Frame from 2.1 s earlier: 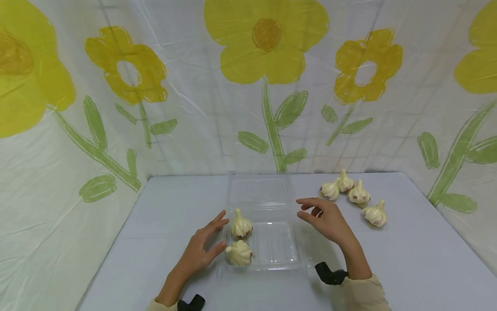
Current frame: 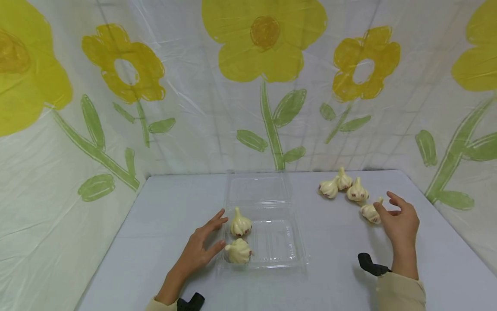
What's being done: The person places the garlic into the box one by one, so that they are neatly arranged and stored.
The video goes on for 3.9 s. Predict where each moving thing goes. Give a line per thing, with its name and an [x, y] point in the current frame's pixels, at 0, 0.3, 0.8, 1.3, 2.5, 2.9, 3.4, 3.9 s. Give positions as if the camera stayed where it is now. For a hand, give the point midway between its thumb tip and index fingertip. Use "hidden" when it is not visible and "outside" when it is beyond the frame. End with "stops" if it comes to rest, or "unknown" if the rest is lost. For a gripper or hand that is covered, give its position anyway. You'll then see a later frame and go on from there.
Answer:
white garlic bulb: [372, 213] [372, 213] [372, 212] [367, 211] [358, 207] [355, 206] [349, 204] [345, 201]
right hand: [380, 198] [380, 203] [372, 208] [366, 208] [356, 204] [353, 203] [346, 201] [343, 198]

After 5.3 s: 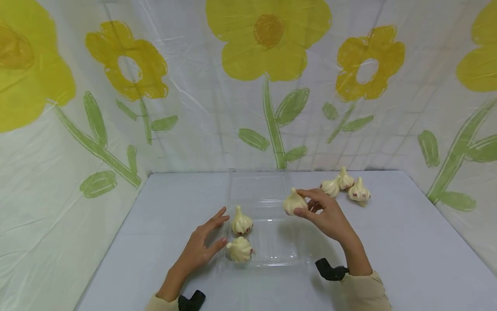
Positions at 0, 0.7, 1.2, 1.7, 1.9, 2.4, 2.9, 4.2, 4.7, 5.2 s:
white garlic bulb: [294, 204] [266, 220] [265, 223] stops
right hand: [292, 201] [261, 219] [259, 222] [262, 223] [262, 223] [264, 219] [277, 207] [330, 194] [332, 189] [330, 186]

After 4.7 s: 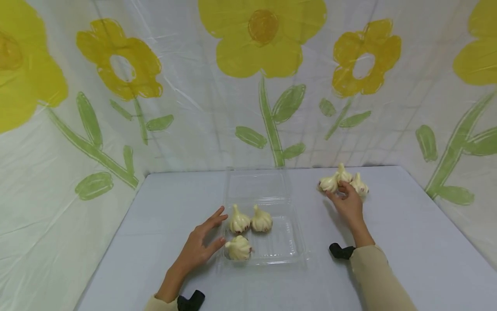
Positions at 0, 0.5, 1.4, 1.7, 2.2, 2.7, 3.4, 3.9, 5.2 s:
white garlic bulb: [328, 184] [328, 183] [327, 184] [323, 184] [316, 184] [300, 192] [269, 222] [264, 231] [262, 241]
right hand: [330, 186] [329, 183] [325, 182] [324, 182] [314, 185] [299, 192] [269, 222] [262, 230] [258, 242]

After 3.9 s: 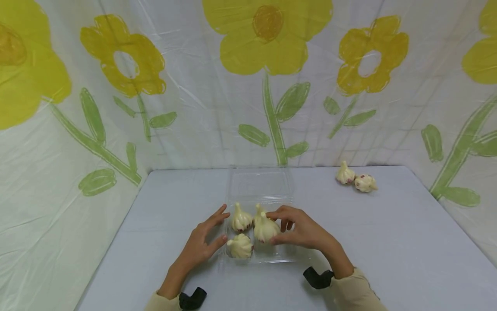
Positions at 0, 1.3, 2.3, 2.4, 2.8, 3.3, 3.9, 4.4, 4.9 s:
white garlic bulb: [266, 230] [264, 240] stops
right hand: [264, 229] [261, 241] [265, 237] [266, 236] [272, 226] [287, 216] [299, 211] [311, 201] [330, 192]

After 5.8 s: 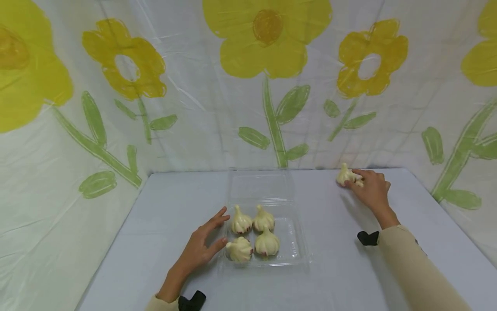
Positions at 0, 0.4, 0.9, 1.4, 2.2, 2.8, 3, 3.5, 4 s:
white garlic bulb: [346, 176] [346, 176] [345, 176] [342, 176] [335, 169] [324, 177] [321, 181] [310, 190] [303, 195]
right hand: [346, 176] [346, 173] [344, 176] [341, 176] [335, 169] [325, 178] [321, 183] [312, 190] [304, 196]

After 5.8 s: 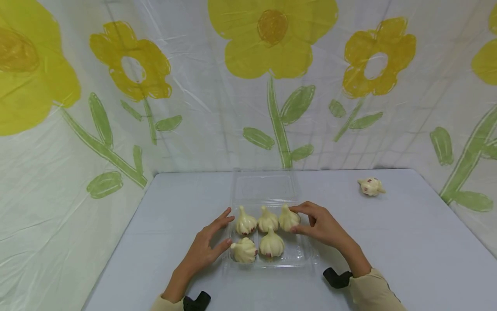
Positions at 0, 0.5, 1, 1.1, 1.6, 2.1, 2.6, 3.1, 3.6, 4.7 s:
right hand: [287, 221] [286, 222] [286, 224] [287, 224] [287, 222] [296, 214] [316, 205] [330, 201] [336, 200] [363, 183]

